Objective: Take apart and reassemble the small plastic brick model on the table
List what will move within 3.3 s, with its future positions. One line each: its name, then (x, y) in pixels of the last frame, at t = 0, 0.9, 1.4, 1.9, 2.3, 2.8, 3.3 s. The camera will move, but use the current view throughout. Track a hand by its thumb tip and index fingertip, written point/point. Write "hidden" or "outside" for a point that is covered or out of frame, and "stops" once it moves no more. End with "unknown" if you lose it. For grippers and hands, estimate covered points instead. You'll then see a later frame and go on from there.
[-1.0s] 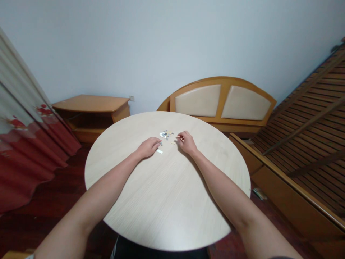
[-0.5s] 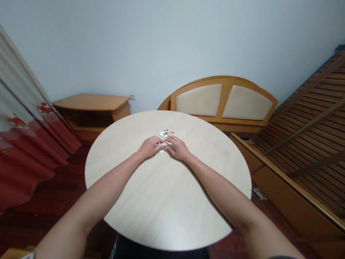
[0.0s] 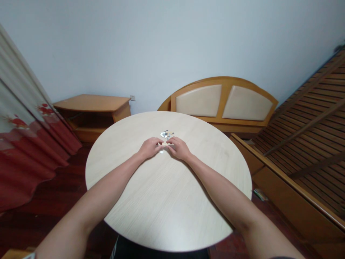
small yellowish brick piece: (165, 145) (165, 143) (166, 143) (166, 143) (169, 139) (168, 141) (174, 141)
right hand: (167, 146)/(165, 145) (167, 143)/(166, 146) (167, 145)/(165, 144) (167, 145)/(165, 145) (169, 141)/(167, 138) (170, 144)/(166, 139) (175, 143)/(174, 137)

